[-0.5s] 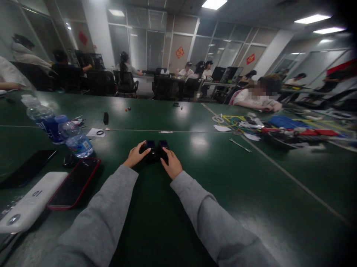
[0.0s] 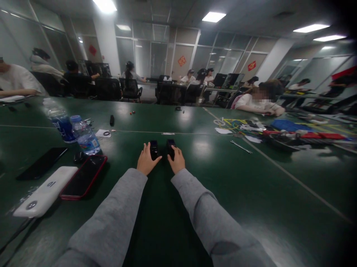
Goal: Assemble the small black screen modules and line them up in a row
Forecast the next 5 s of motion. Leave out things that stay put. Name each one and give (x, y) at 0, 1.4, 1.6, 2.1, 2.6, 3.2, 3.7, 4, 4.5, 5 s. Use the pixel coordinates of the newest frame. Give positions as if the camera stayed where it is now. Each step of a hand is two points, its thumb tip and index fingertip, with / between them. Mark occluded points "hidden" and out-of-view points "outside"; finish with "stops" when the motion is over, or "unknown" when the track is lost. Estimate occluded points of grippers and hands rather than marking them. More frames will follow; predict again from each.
black cased screen module: (153, 150) (145, 151) stops
black cased screen module: (171, 148) (161, 150) stops
left hand: (161, 157)/(150, 143) (148, 159)/(143, 145) (150, 160)/(146, 146) (149, 161)/(145, 146) (149, 161)/(145, 145) (150, 158)/(147, 147) (150, 159)/(147, 147) (150, 160)/(147, 147) (150, 161)/(147, 147) (144, 150)/(143, 145)
right hand: (169, 155)/(171, 146) (159, 155)/(164, 147) (161, 154)/(163, 148) (159, 157)/(156, 151) (158, 159)/(155, 152) (163, 155)/(161, 150) (172, 151)/(172, 144) (172, 151)/(172, 147) stops

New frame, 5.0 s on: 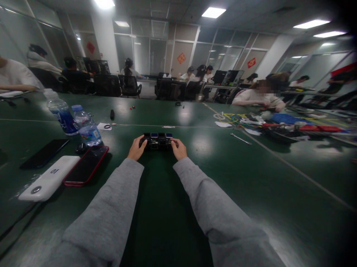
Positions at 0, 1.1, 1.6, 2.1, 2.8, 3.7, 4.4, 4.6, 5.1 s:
bare circuit board screen module: (169, 140) (169, 140) (169, 140) (169, 140) (169, 140) (170, 139) (171, 140) (174, 139) (177, 140)
left hand: (146, 141)/(144, 136) (151, 147)/(144, 136) (150, 149)/(146, 137) (150, 149)/(146, 137) (144, 140)/(144, 136) (138, 146)/(139, 141) (139, 147)/(140, 142) unknown
right hand: (172, 142)/(171, 140) (172, 142)/(172, 140) (172, 142)/(171, 140) (172, 142)/(171, 139) (170, 142)/(171, 139) (168, 143)/(169, 141) (171, 145)/(172, 141) (173, 143)/(176, 140) (176, 141)/(179, 142)

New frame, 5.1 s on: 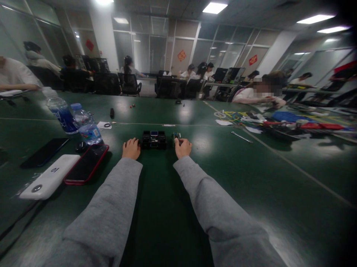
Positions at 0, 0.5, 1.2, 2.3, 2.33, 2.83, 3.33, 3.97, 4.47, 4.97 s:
bare circuit board screen module: (177, 139) (174, 139) (175, 138) (171, 139) (172, 139) (169, 137) (168, 137) (194, 151) (353, 223) (353, 223)
right hand: (176, 140)/(179, 141) (178, 140)/(179, 138) (175, 143)/(180, 136) (174, 144)/(174, 137) (175, 144)/(174, 137) (170, 144)/(169, 137) (168, 145)/(168, 136) (202, 160)/(199, 150) unknown

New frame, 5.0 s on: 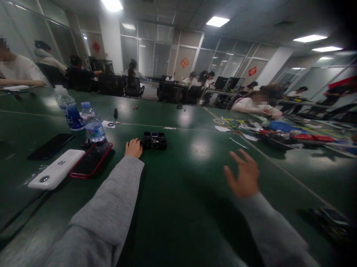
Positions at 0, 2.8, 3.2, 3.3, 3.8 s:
black cased screen module: (162, 140) hidden (279, 188) (244, 171) (155, 156)

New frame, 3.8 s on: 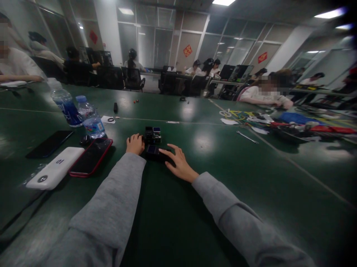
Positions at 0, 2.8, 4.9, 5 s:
black cased screen module: (149, 134) (149, 134) (280, 180) (245, 164)
left hand: (143, 142)/(143, 137) (147, 143)/(152, 138) stops

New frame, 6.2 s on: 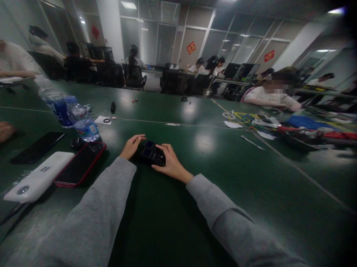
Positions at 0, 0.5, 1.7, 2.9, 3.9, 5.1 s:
black cased screen module: (154, 148) (162, 147) stops
black cased screen module: (152, 157) (160, 154) stops
left hand: (143, 137)/(146, 135) (153, 142)/(159, 137) (154, 140)/(159, 140) (155, 143)/(160, 140) (147, 134)/(160, 137) (152, 138)/(153, 133)
right hand: (153, 168)/(156, 146) (159, 160)/(164, 143) (161, 163)/(163, 142) (161, 163)/(164, 142) unknown

